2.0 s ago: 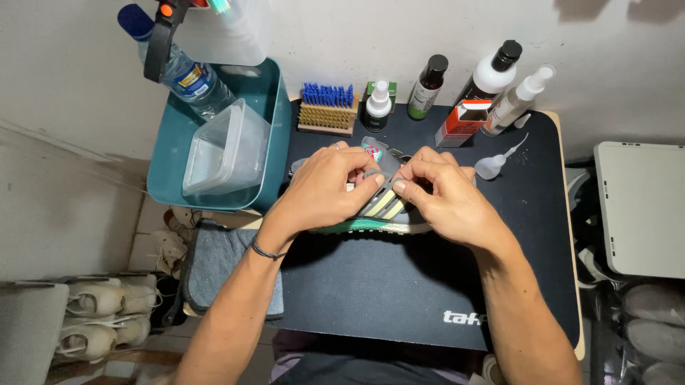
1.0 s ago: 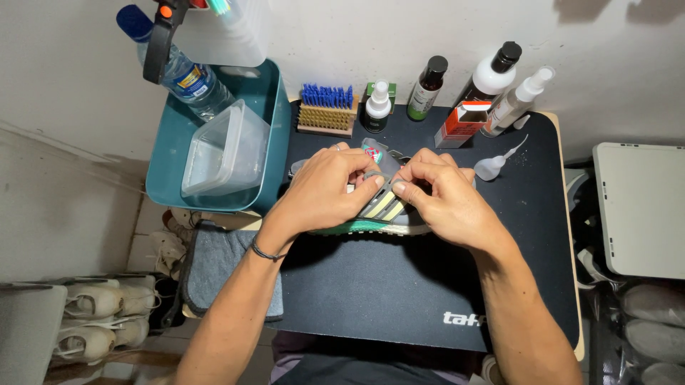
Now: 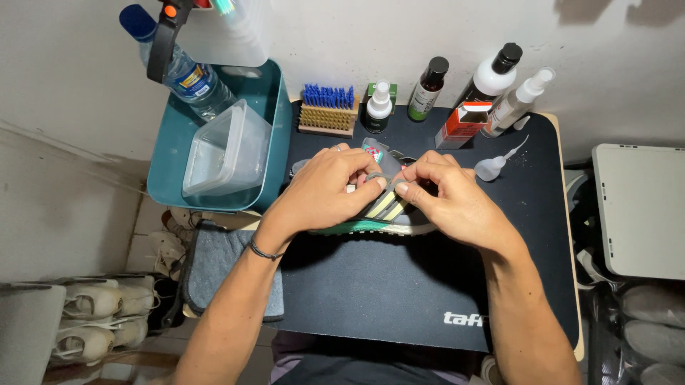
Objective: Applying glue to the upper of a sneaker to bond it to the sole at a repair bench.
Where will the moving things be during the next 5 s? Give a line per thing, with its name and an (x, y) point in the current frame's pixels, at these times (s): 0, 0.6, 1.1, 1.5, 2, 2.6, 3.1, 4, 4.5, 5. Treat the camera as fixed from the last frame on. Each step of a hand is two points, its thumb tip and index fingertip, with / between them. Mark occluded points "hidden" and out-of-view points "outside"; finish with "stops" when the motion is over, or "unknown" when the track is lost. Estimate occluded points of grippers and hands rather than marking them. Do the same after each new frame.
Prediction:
left hand: (383, 186)/(366, 193) (383, 187)/(363, 192) (382, 187)/(361, 193) (380, 192)/(363, 192) (376, 191)/(362, 194) (379, 190)/(362, 195) (381, 191)/(364, 196) (384, 193)/(363, 197) (383, 193)/(363, 200) (381, 219)/(372, 211)
right hand: (397, 189)/(402, 195) (398, 187)/(405, 195) (403, 186)/(406, 196) (402, 186)/(406, 194) (404, 185)/(405, 192) (403, 188)/(405, 196) (401, 186)/(404, 197) (397, 190)/(406, 204) (397, 192)/(405, 204) (397, 226)/(403, 200)

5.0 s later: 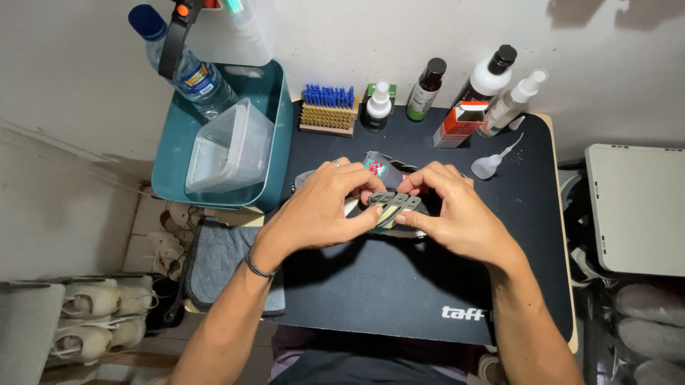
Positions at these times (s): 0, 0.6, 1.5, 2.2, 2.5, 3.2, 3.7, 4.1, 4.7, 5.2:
grey sneaker with yellow stripes: (386, 199) (385, 209) (380, 213) (375, 241) (375, 243) (375, 240) (378, 241) (382, 239) (376, 244) (382, 255)
left hand: (381, 212)/(373, 205) (361, 215)/(379, 209) (374, 197)/(368, 180) (357, 227)/(360, 240) (369, 231)/(362, 234) (367, 226)/(357, 217) (372, 217)/(383, 208) (376, 209)/(391, 207) (369, 220)/(366, 229) (374, 223)/(379, 219)
right hand: (397, 221)/(403, 195) (402, 233)/(406, 216) (413, 229)/(422, 212) (408, 242)/(402, 221) (400, 259)/(405, 232) (406, 234)/(402, 223) (415, 227)/(406, 219) (419, 233)/(417, 216) (394, 271)/(389, 242) (435, 247)/(435, 253)

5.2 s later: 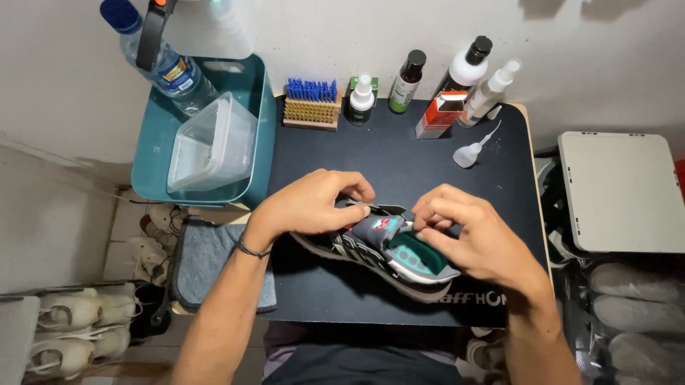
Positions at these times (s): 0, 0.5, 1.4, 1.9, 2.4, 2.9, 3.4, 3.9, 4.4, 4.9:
grey sneaker with yellow stripes: (371, 242) (369, 245) (367, 246) (372, 248) (370, 248) (375, 229) (383, 230) (378, 223) stops
left hand: (363, 211)/(367, 207) (367, 214)/(376, 212) (360, 249)/(362, 208) (362, 253)/(366, 216) (353, 235)/(369, 222) (366, 203)/(366, 196) (378, 234)/(382, 214) (385, 232)/(375, 200) (361, 203)/(364, 184) (360, 193)/(360, 186)
right hand: (422, 232)/(422, 237) (427, 214)/(407, 202) (388, 249)/(384, 244) (379, 267)/(388, 259) (392, 265)/(388, 250) (406, 222)/(398, 211) (407, 225)/(396, 223) (401, 215)/(385, 197) (402, 215)/(389, 203) (404, 211)/(392, 200)

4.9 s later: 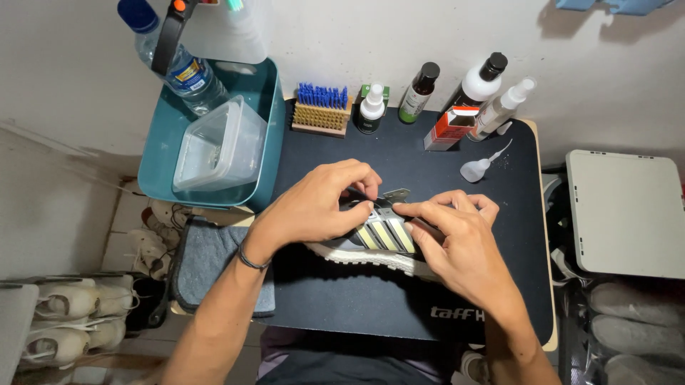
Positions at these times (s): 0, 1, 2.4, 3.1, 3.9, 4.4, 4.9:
small glue bottle with long thin nozzle: (475, 169) (475, 169) (475, 169) (475, 169) (476, 168) (469, 182) (472, 184)
left hand: (369, 206)/(370, 198) (381, 196)/(369, 205) (371, 200)/(372, 200) (373, 195)/(377, 208) stops
right hand: (412, 226)/(400, 213) (413, 225)/(402, 210) (407, 236)/(404, 204) (409, 239)/(405, 210) (462, 181)/(489, 164) (456, 190)/(465, 176) (463, 192)/(472, 176)

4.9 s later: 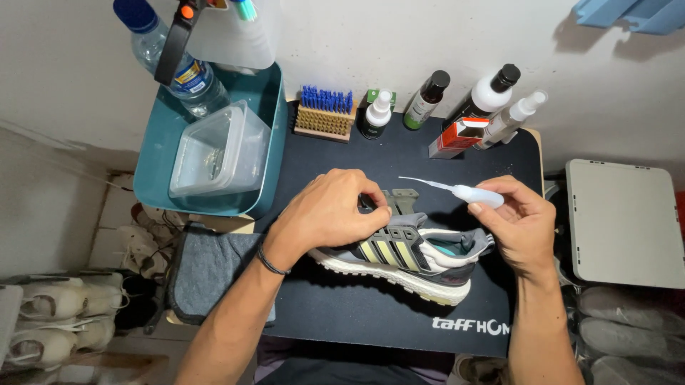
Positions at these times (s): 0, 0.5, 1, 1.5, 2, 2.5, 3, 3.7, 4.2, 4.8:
small glue bottle with long thin nozzle: (477, 196) (482, 200) (482, 199) (479, 199) (479, 198) (490, 195) (488, 186) (502, 194) (489, 207) (474, 207)
left hand: (388, 212)/(384, 216) (383, 207)/(382, 218) (380, 203)/(379, 218) stops
right hand: (470, 205)/(479, 189) (478, 209)/(485, 193) (479, 208)/(486, 194) (476, 207)/(481, 194) (476, 205)/(482, 195) (488, 204)/(502, 182) (495, 191)/(499, 187) (497, 204)/(511, 188) (494, 217)/(497, 202) (480, 213)/(481, 204)

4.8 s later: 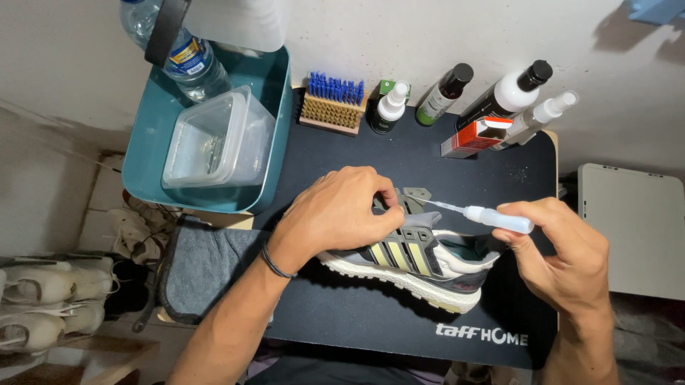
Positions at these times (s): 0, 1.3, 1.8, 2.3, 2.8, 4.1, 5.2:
right hand: (502, 224)/(503, 215) (517, 211)/(500, 210) (516, 211)/(503, 208) (517, 210)/(502, 209) (520, 211)/(501, 208) (523, 212)/(497, 209) (517, 209)/(496, 209)

